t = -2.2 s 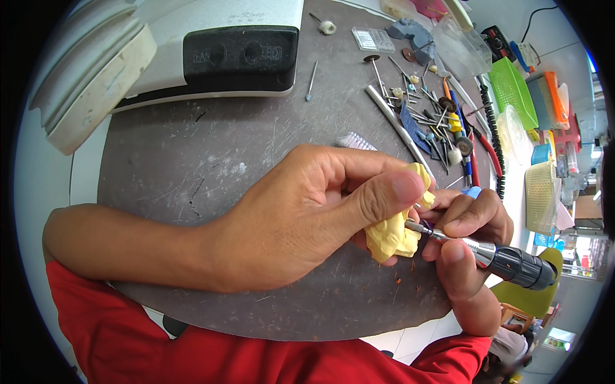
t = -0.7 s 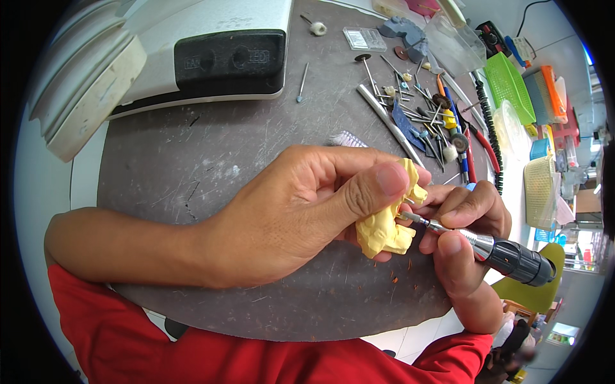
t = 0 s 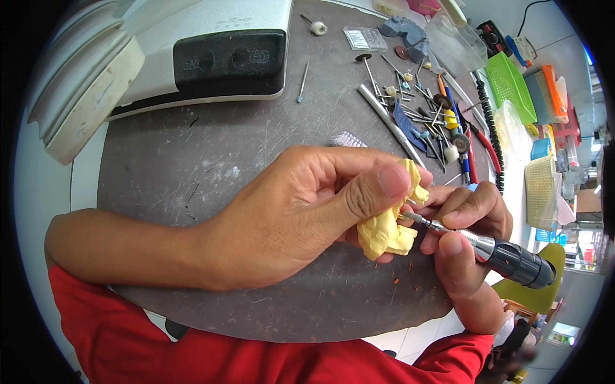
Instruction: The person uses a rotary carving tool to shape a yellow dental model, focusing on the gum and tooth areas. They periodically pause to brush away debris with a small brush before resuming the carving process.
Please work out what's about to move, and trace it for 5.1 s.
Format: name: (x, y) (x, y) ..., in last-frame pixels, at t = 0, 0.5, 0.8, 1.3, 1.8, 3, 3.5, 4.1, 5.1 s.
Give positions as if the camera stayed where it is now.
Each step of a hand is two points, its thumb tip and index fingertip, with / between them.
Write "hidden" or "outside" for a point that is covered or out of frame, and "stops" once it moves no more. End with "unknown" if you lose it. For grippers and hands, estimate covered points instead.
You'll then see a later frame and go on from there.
yellow dental model: (387, 225) (387, 224) (388, 224) (389, 225) (388, 226) (425, 209) (421, 207) (396, 189) (400, 194)
black and silver rotary carving tool: (493, 252) (493, 252) (493, 251) (494, 253) (494, 254) (497, 254) (501, 255) (517, 260) (496, 260)
left hand: (404, 167)/(415, 184) (407, 167)/(417, 188) (407, 164)/(418, 186) (408, 171)/(419, 184) (408, 174)/(420, 183) (399, 255)/(424, 198) (404, 244)/(413, 136) (395, 230)/(411, 144) (395, 234)/(415, 153)

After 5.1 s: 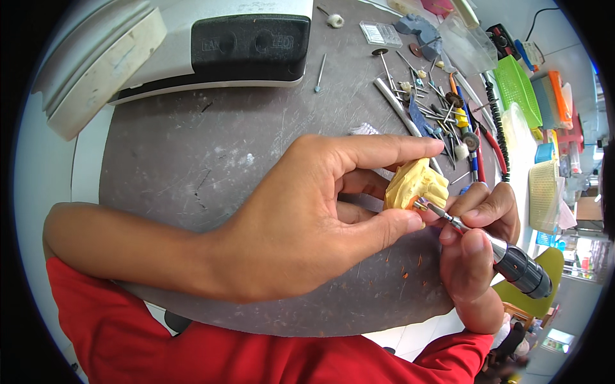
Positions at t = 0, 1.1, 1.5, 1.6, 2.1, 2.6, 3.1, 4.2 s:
yellow dental model: (414, 187) (403, 185) (400, 191) (396, 192) (395, 192) (405, 191) (413, 182) (411, 183)
black and silver rotary carving tool: (504, 255) (505, 268) (492, 285) (488, 285) (505, 254) (484, 256) (498, 235) (497, 241)
left hand: (409, 226)/(429, 148) (407, 247)/(419, 158) (409, 254)/(409, 166) (408, 254)/(406, 169) (411, 249)/(402, 163) (419, 244)/(409, 156) (404, 216)/(410, 163) unknown
right hand: (467, 239)/(475, 213) (462, 253)/(480, 223) (437, 261)/(474, 233) (434, 262)/(471, 234) (471, 224)/(476, 195) (422, 225)/(451, 196) (452, 199)/(466, 178) (448, 204)/(468, 180)

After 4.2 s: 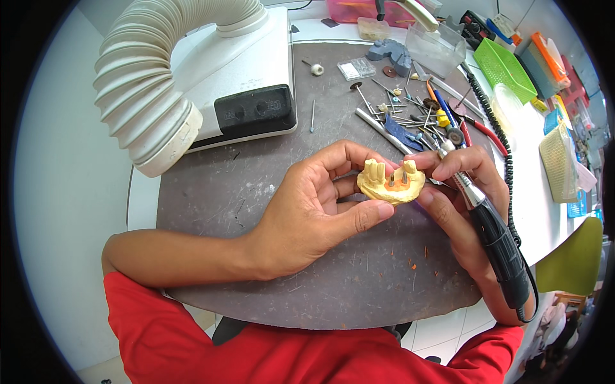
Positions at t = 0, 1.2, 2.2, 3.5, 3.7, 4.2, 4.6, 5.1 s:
yellow dental model: (390, 183) (402, 184) (389, 192) (397, 185) (396, 185) (393, 193) (392, 195) (388, 196)
black and silver rotary carving tool: (483, 215) (485, 227) (484, 221) (479, 223) (480, 223) (497, 231) (494, 229) (487, 230)
right hand: (427, 194)/(439, 169) (420, 211)/(447, 176) (424, 208)/(448, 173) (419, 212)/(441, 187) (420, 210)/(441, 184) (458, 216)/(455, 191) (453, 213)/(459, 197) (443, 217)/(451, 202)

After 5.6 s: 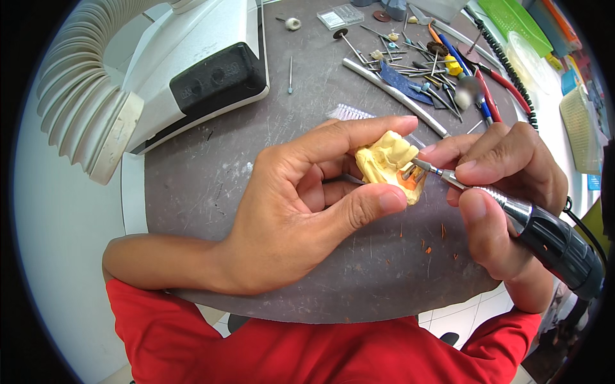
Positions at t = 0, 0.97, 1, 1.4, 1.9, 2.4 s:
yellow dental model: (391, 167) (391, 167) (392, 167) (390, 166) (390, 154) (396, 153)
black and silver rotary carving tool: (525, 218) (521, 218) (521, 218) (523, 225) (520, 194) (512, 188)
left hand: (406, 201)/(399, 121) (405, 203)/(399, 124) (406, 202)/(399, 125) (405, 201)/(402, 127) (389, 185)/(394, 139) (390, 176)/(396, 127)
right hand: (467, 201)/(474, 176) (465, 200)/(472, 176) (465, 200)/(472, 176) (473, 201)/(478, 172) (449, 169)/(465, 115) (439, 174)/(457, 121)

